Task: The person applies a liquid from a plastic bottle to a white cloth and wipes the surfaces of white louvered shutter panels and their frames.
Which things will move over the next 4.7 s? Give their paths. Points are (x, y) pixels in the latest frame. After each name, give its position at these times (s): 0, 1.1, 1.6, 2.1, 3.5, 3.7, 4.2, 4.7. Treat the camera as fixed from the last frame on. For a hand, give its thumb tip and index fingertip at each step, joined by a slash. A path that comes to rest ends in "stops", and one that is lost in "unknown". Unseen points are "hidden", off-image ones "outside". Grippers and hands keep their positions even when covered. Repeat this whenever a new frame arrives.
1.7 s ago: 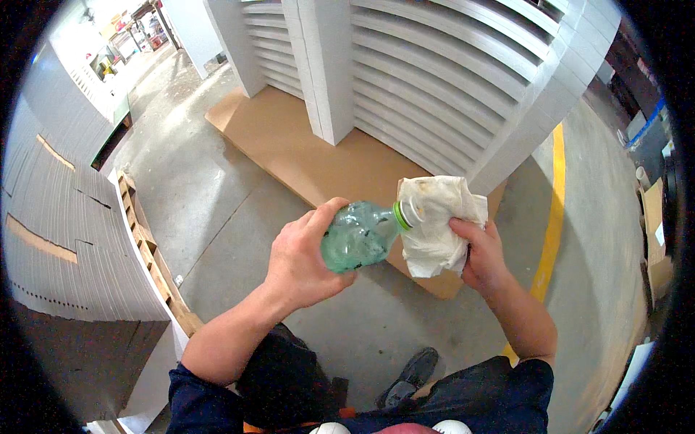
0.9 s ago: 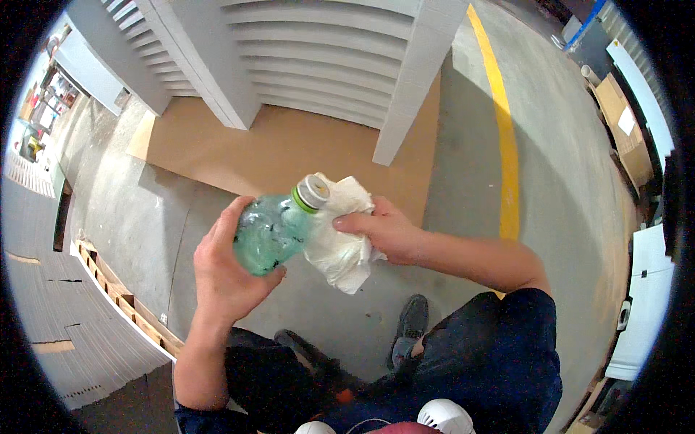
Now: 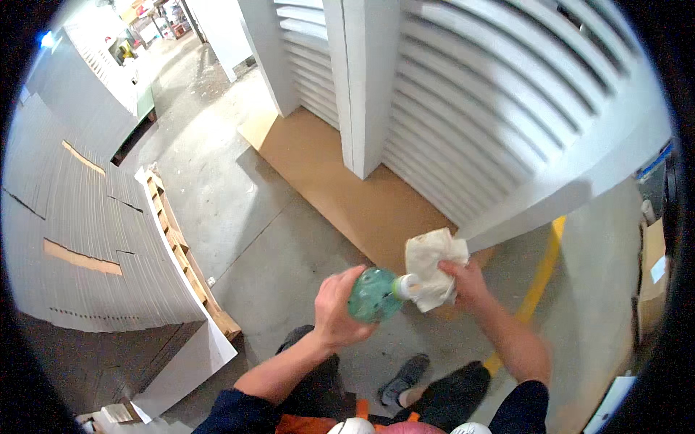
green plastic bottle: (377, 295) (87, 8) outside outside hidden hidden hidden outside

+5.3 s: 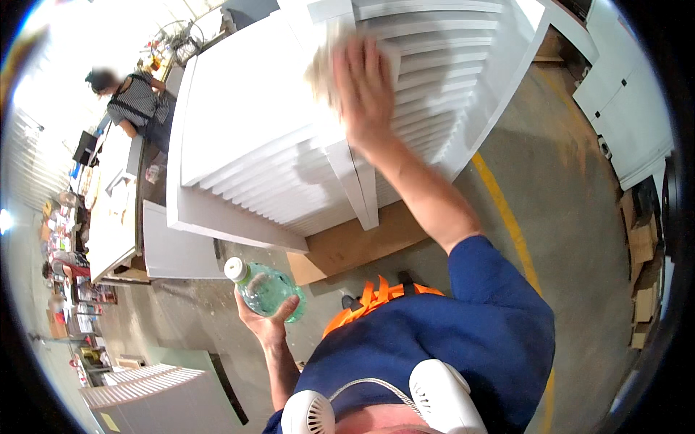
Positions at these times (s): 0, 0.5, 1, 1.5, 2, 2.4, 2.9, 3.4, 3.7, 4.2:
green plastic bottle: (267, 291) (277, 288) (299, 266) (269, 271) (257, 263) (279, 259) (254, 268) (243, 267) (254, 260) (297, 255)
white cloth: (345, 71) (366, 126) (350, 247) (332, 261) (327, 261) (336, 246) (352, 185) (353, 183) (352, 192) (352, 198)
left hand: (293, 298)/(252, 276) (305, 300)/(262, 271) (301, 279)/(278, 249) (258, 280)/(269, 249) (252, 265)/(267, 240) (299, 278)/(271, 244) (269, 286)/(253, 253) (256, 284)/(246, 254) (267, 279)/(257, 245) (313, 269)/(298, 244)
right hand: (334, 94)/(339, 66) (354, 137)/(359, 115) (357, 249)/(345, 244) (335, 261)/(327, 262) (329, 259)/(320, 256) (347, 241)/(336, 226) (335, 182)/(358, 175) (332, 178)/(353, 170) (334, 189)/(349, 180) (342, 202)/(345, 193)

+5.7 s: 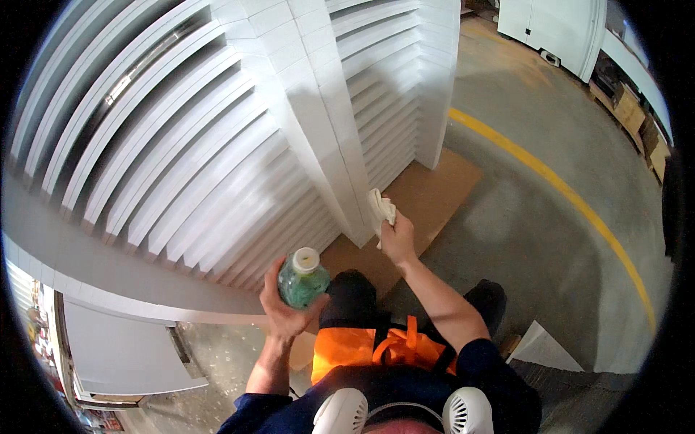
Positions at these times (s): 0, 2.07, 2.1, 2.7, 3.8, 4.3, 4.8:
green plastic bottle: (303, 280) (290, 292) (288, 294) (290, 303) (296, 275) (291, 267) (289, 262)
white cloth: (381, 215) (302, 113) (288, 84) (314, 111) (359, 260) (357, 267) (352, 270)
left hand: (324, 296)/(285, 259) (314, 305)/(274, 276) (314, 307)/(274, 277) (317, 316)/(281, 285) (291, 286)/(282, 253) (278, 274)/(286, 244) (269, 271)/(290, 240)
right hand: (377, 224)/(377, 204) (297, 136)/(305, 92) (288, 114)/(296, 61) (313, 143)/(324, 107) (368, 263)/(353, 246) (359, 267)/(347, 261) (352, 271)/(342, 270)

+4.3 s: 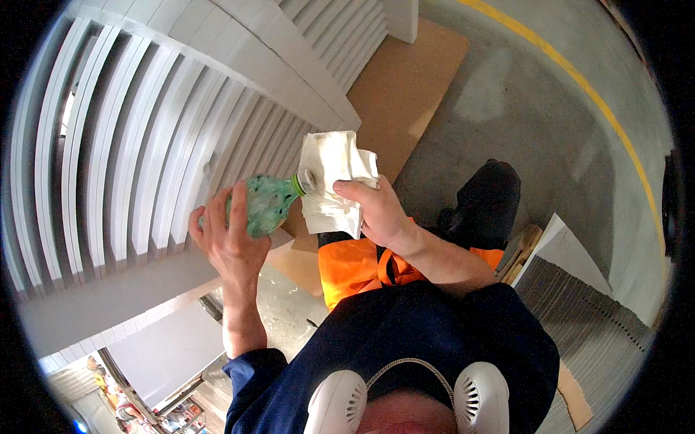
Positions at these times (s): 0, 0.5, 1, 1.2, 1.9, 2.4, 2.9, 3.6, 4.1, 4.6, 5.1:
green plastic bottle: (257, 206) (251, 204) (243, 201) (243, 199) (266, 242) (265, 244) (258, 242) (258, 242) (252, 235) (269, 194) (266, 182)
white cloth: (336, 182) (331, 187) (328, 187) (327, 185) (334, 104) (282, 98) (294, 106) (288, 111) (350, 131) (358, 162) (350, 169)
left hand: (248, 218)/(240, 184) (235, 220)/(240, 179) (232, 210)/(240, 173) (235, 208)/(235, 170) (292, 249)/(248, 225) (289, 252)/(246, 228) (285, 250)/(241, 223) (287, 251)/(237, 224) (285, 242)/(227, 214) (271, 205)/(247, 175) (249, 196)/(249, 156)
right hand: (337, 183)/(322, 177) (331, 189)/(319, 189) (325, 190)/(314, 183) (330, 195)/(318, 171) (308, 129)/(314, 103) (283, 126)/(299, 91) (286, 127)/(307, 95) (284, 132)/(298, 100) (345, 138)/(346, 133) (370, 168)/(350, 153) (344, 178)/(338, 170)

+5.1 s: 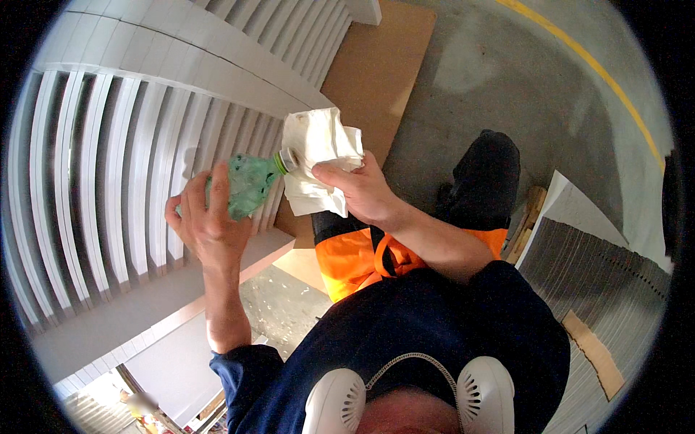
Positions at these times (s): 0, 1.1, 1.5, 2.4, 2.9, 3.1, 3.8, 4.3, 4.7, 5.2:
green plastic bottle: (242, 187) (252, 171) (275, 183) (267, 209) (265, 214) (268, 216) (263, 216) (261, 222) (269, 216) (281, 202)
white cloth: (320, 159) (328, 157) (343, 124) (335, 110) (318, 113) (335, 120) (326, 125) (284, 123) (282, 112) (239, 92)
left hand: (231, 204)/(221, 165) (238, 185)/(238, 147) (300, 190)/(257, 170) (289, 206)/(259, 197) (287, 211)/(254, 202) (288, 212)/(254, 206) (288, 209)/(250, 206) (289, 209)/(251, 207) (292, 210)/(248, 212) (305, 196)/(265, 200)
right hand: (315, 169)/(309, 163) (328, 162)/(315, 146) (349, 117)/(336, 104) (324, 122)/(328, 107) (317, 128)/(324, 109) (312, 136)/(319, 123) (310, 141)/(323, 120) (286, 144)/(291, 109) (277, 131)/(281, 100) (249, 122)/(244, 81)

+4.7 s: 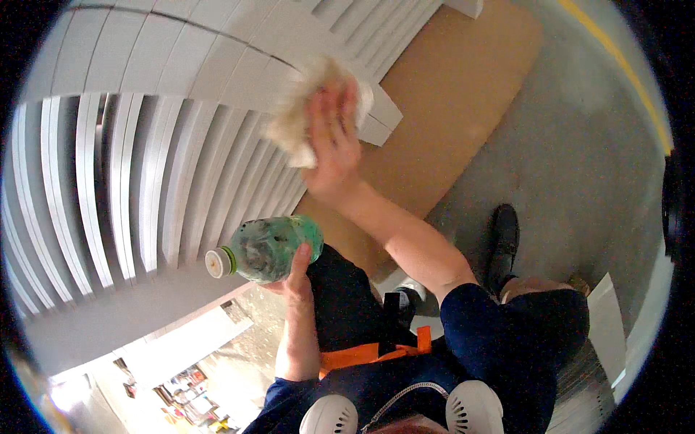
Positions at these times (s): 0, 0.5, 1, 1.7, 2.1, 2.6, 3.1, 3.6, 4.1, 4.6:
green plastic bottle: (269, 248) (291, 228) (318, 200) (335, 177) (332, 185) (333, 179) (310, 205) (267, 221) (249, 211) (236, 210)
white cloth: (315, 111) (233, 76) (244, 68) (412, 92) (415, 154) (417, 165) (376, 213) (372, 209) stops
left hand: (301, 249)/(244, 234) (324, 231)/(270, 218) (347, 209)/(288, 193) (358, 192)/(301, 171) (355, 196)/(300, 172) (356, 192)/(300, 169) (315, 219)/(278, 189) (271, 238)/(244, 203) (264, 225)/(230, 189) (229, 217)/(215, 183)
right hand: (302, 136)/(316, 93) (247, 130)/(241, 58) (261, 116)/(237, 35) (422, 106)/(412, 68) (448, 158)/(406, 113) (427, 161)/(406, 119) (371, 205)/(362, 192) (370, 202)/(359, 186) (375, 193)/(362, 176) (373, 194)/(358, 175)

